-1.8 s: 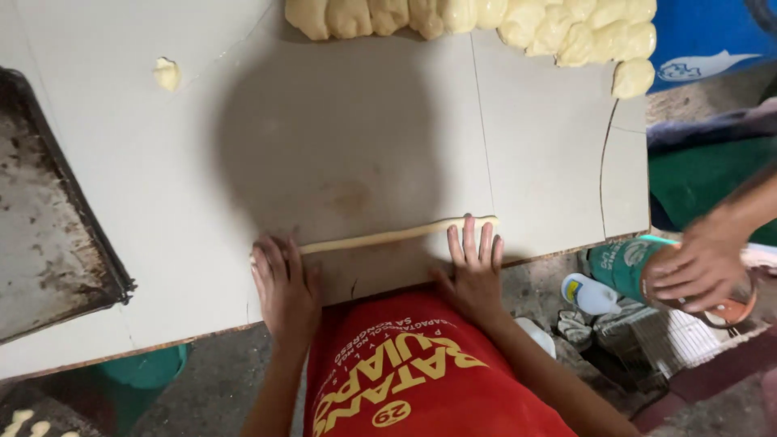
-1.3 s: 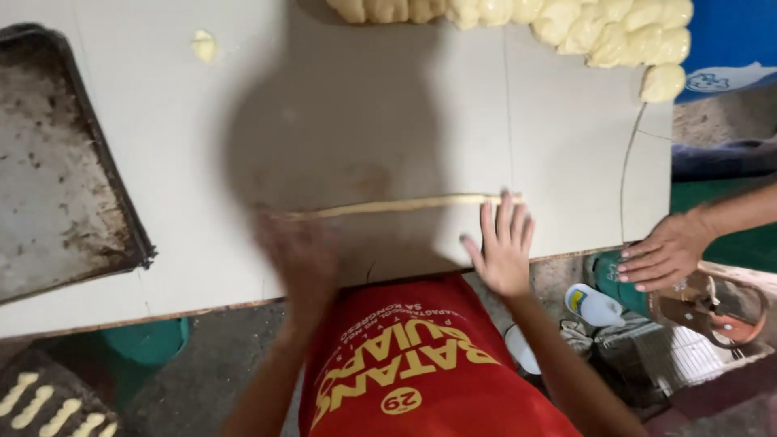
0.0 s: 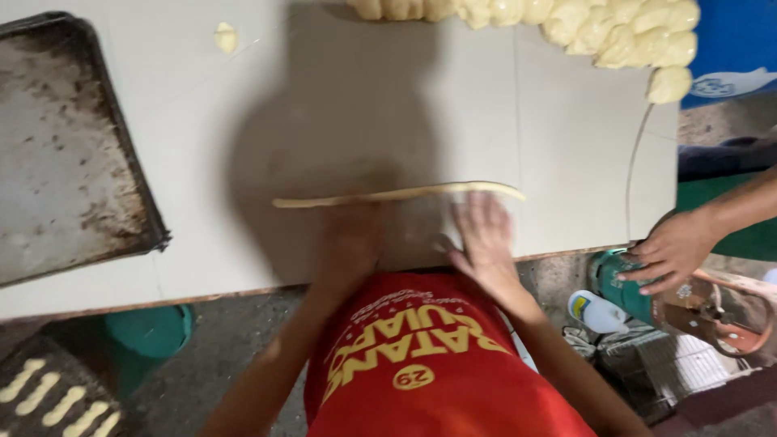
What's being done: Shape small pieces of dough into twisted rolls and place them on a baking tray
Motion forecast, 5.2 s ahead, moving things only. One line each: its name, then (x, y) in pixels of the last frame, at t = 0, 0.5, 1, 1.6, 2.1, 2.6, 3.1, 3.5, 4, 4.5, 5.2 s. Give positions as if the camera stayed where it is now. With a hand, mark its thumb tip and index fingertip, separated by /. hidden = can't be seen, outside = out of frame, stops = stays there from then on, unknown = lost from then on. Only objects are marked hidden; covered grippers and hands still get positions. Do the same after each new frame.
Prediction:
pale yellow dough piece: (398, 194) (404, 204) (406, 194) (399, 196) (405, 211) (394, 227) (393, 228) (401, 181) (411, 193) (415, 181) (443, 200)
left hand: (386, 228)/(382, 204) (365, 225)/(339, 197) (307, 213)/(281, 201) (375, 229)/(359, 192) (325, 247)/(306, 211) (364, 230)/(351, 197) (307, 206)/(284, 178) (408, 227)/(412, 187) (365, 221)/(358, 186) (305, 218)/(276, 189) (421, 232)/(426, 209)
right hand: (446, 250)/(453, 202) (434, 236)/(465, 193) (494, 207)/(512, 173) (398, 237)/(416, 191) (456, 242)/(485, 206) (412, 230)/(442, 186) (478, 205)/(508, 170) (401, 196)/(410, 197) (463, 224)/(494, 185) (512, 225)/(548, 192) (618, 199)/(639, 191)

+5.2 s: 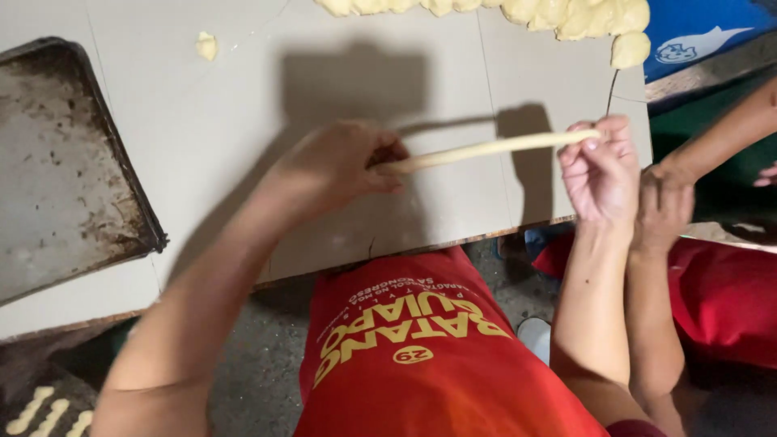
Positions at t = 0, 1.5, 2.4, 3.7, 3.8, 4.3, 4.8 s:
pale yellow dough piece: (419, 161) (337, 124) (390, 81) (374, 80) (369, 85) (214, 119) outside
left hand: (399, 191)/(402, 170) (299, 68)/(292, 56) (386, 71)/(389, 57) (335, 98)/(329, 50) (338, 98)/(329, 65) (174, 137)/(157, 115) outside
right hand: (584, 142)/(600, 130) (338, 141)/(352, 102) (411, 100)/(431, 78) (432, 87)/(420, 78) (426, 76)/(428, 67) (259, 119)/(263, 105) outside

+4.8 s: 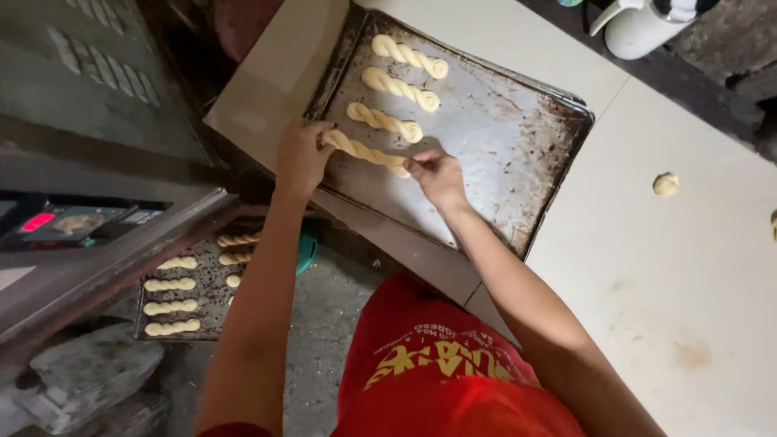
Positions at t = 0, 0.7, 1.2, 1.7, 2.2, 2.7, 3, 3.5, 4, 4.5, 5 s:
pale yellow dough piece: (365, 153) (402, 166) (402, 166) (402, 166) hidden hidden hidden hidden hidden hidden hidden
pale yellow dough piece: outside outside outside outside (742, 410) (764, 336) (746, 409) (763, 361) (737, 361) (706, 395) (692, 392)
left hand: (333, 145)/(332, 125) (524, 187)/(536, 180) (633, 320)/(638, 306) outside outside/(547, 429) outside outside outside/(757, 321) (704, 360)/(702, 329) (705, 373)/(703, 342) (637, 373)/(635, 345)
right hand: (405, 163)/(412, 157) outside outside outside outside/(773, 414) (728, 315)/outside (688, 417)/(742, 384) (732, 378)/(768, 355) (727, 407)/(771, 381) (692, 414)/(727, 376) (731, 435)/(763, 415)

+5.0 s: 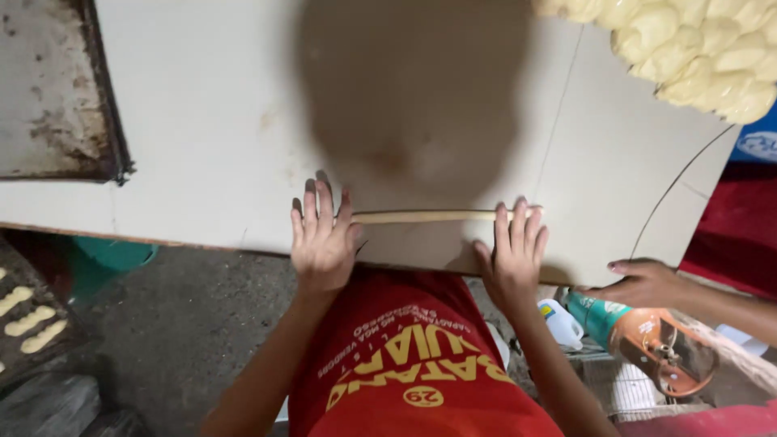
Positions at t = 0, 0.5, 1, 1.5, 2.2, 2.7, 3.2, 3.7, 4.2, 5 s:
pale yellow dough piece: (422, 216) (414, 152) (416, 155) (406, 186) (422, 139) (405, 192) (404, 163) (408, 170) (403, 199) (404, 176)
left hand: (361, 222)/(349, 191) (368, 118)/(350, 75) (335, 120)/(322, 81) (377, 200)/(384, 165) (313, 82)/(288, 41) (380, 215)/(386, 182) (343, 142)/(312, 103) (313, 126)/(274, 93) (391, 250)/(396, 212) (325, 198)/(294, 161)
right hand: (473, 243)/(500, 206) (468, 120)/(528, 88) (508, 120)/(557, 93) (383, 231)/(399, 182) (542, 99)/(597, 74) (378, 233)/(396, 186) (467, 160)/(501, 126) (503, 164)/(544, 129) (401, 267)/(414, 218) (455, 221)/(494, 173)

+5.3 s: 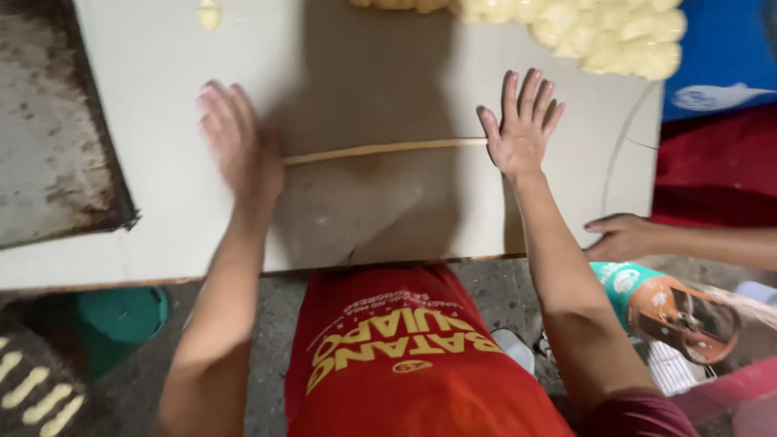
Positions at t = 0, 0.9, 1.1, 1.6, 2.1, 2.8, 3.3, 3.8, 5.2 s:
pale yellow dough piece: (386, 148) (414, 179) (440, 182) (358, 174) (314, 176) (301, 102) (330, 100) (292, 109) outside
left hand: (274, 129)/(233, 89) (417, 189)/(407, 177) (429, 208)/(433, 184) (309, 191)/(295, 199) (280, 157)/(270, 160) (219, 28)/(220, 26) (374, 73)/(363, 73) (353, 73)/(357, 81) outside
right hand: (482, 110)/(511, 75) (528, 173)/(536, 176) (595, 156)/(613, 130) (413, 137)/(419, 128) (315, 188)/(310, 142) (311, 106)/(317, 49) (382, 86)/(382, 84) (359, 96)/(356, 79) outside

